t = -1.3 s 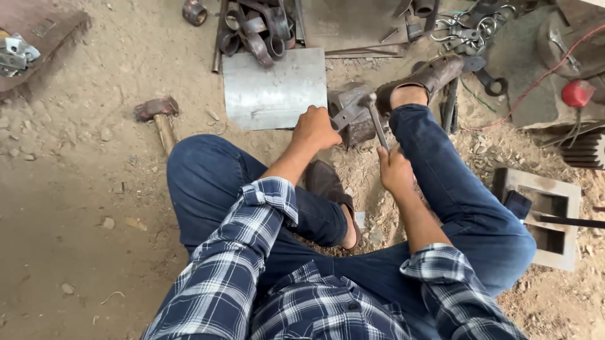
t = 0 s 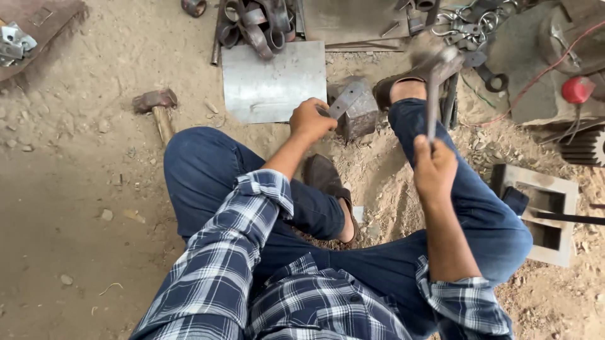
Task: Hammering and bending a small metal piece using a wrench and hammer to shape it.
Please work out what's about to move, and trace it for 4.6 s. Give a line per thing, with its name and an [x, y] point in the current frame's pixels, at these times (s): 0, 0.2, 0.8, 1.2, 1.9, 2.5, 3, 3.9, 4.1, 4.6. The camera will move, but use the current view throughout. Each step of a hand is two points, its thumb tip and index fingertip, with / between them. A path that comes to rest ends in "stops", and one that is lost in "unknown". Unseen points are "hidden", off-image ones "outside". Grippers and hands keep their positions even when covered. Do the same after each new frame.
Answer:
ball-peen hammer with metal handle: [433, 99] [392, 123] [389, 124] [378, 124] [377, 129] [382, 123] [383, 122] [390, 111] [381, 114] [377, 117]
bent steel bracket with ring end: [341, 103] [352, 106] [350, 113] [345, 111] [354, 109] [347, 102] [350, 103] [347, 108] stops
left hand: [334, 126]/[327, 111] [338, 123]/[333, 112] [330, 116]/[329, 121] [329, 116]/[329, 120] [334, 110]/[331, 117] [342, 123]/[327, 94] [337, 119]/[331, 99] [332, 124]/[325, 107] stops
right hand: [420, 137]/[417, 155] [394, 156]/[398, 166] [399, 157]/[393, 173] [386, 154]/[388, 170] [380, 160]/[374, 167] [383, 151]/[378, 162] [386, 150]/[381, 165] [391, 137]/[388, 155] [387, 139]/[387, 157] [393, 140]/[387, 145]

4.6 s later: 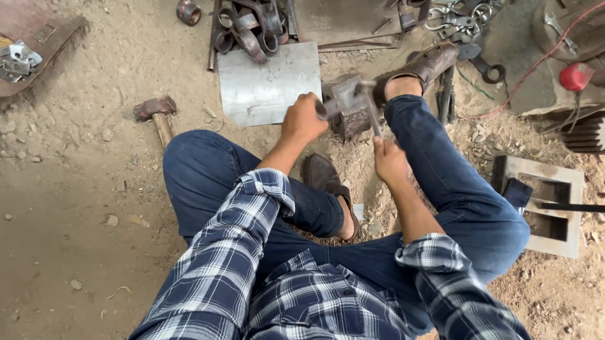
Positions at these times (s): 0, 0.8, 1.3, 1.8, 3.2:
ball-peen hammer with metal handle: [372, 112] [469, 101] [418, 99] [483, 139] [405, 117]
bent steel bracket with ring end: [338, 103] [340, 107] [339, 105] [348, 111] [348, 112]
left hand: [324, 124]/[318, 107] [325, 124]/[319, 111] [326, 121]/[318, 111] [331, 119]/[328, 118] [328, 116]/[324, 121]
right hand: [389, 134]/[384, 140] [427, 128]/[412, 130] [409, 135]/[405, 153] [444, 157]/[421, 158] [394, 134]/[396, 138]

